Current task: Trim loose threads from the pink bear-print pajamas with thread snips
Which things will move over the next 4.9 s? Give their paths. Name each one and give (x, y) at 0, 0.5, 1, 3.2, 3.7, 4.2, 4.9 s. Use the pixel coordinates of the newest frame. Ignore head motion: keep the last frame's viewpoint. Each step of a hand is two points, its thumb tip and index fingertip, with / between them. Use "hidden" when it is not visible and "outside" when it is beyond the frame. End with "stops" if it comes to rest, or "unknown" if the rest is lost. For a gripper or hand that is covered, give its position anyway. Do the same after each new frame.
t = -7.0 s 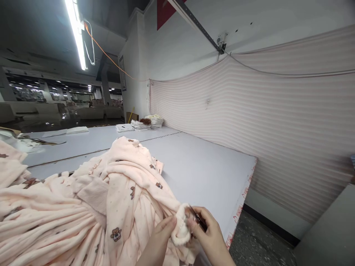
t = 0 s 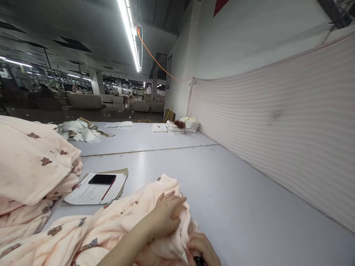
black thread snips: hidden (188, 238) (166, 219) (147, 258) (182, 217) (178, 238) (193, 234)
pink bear-print pajama top: (141, 225) (138, 239) (132, 252) (129, 260) (131, 262) (135, 251) (141, 236)
left hand: (177, 221)/(187, 204) (158, 232)/(160, 240) outside unknown

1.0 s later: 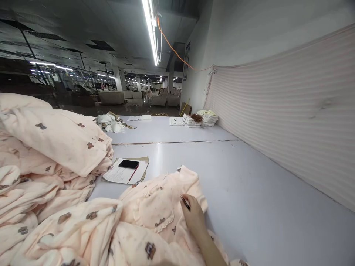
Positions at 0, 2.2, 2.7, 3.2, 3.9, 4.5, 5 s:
black thread snips: (186, 202) (169, 230) (201, 203) (197, 220) (212, 219) (214, 226) (214, 230)
pink bear-print pajama top: (158, 222) (156, 228) (157, 230) (160, 222) (165, 211) (164, 216) (161, 217)
right hand: (184, 199)/(182, 196) (168, 234)/(166, 219) (199, 205)/(197, 202) (189, 220)/(186, 217) (204, 214)/(200, 209) (209, 223)/(202, 220) (210, 224)/(203, 221)

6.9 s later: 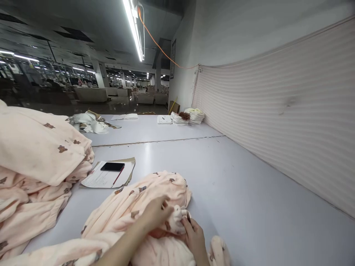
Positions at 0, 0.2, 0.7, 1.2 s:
black thread snips: (189, 217) (197, 218) hidden hidden
left hand: (171, 209)/(171, 203) (174, 243)/(175, 231) (178, 227)/(187, 214) (174, 215)/(177, 211)
right hand: (185, 218)/(183, 224) (189, 218)/(193, 227) unknown

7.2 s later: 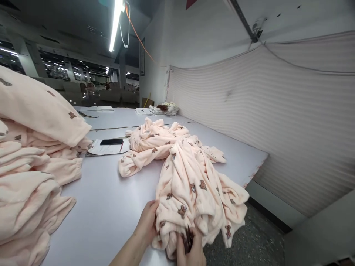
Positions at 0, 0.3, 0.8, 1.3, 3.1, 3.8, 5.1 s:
black thread snips: (188, 239) (185, 249) (168, 243) (172, 240) hidden (170, 225) (202, 234)
left hand: (161, 200)/(161, 202) (158, 240)/(168, 225) (154, 226)/(154, 218) (155, 228)/(152, 215) (148, 210)/(153, 197) (161, 205)/(156, 193) (182, 219)/(188, 210)
right hand: (180, 234)/(184, 228) (180, 242)/(179, 236) (165, 245)/(165, 227) (168, 238)/(171, 225) unknown

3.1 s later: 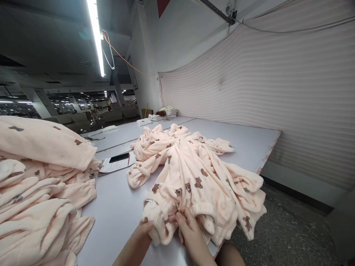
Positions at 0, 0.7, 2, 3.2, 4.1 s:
black thread snips: hidden (181, 225) (215, 229) (211, 226) (207, 211)
left hand: (154, 214)/(160, 201) (167, 207)/(163, 197) (192, 218)/(196, 207) (194, 220)/(189, 212) (184, 215)/(190, 209)

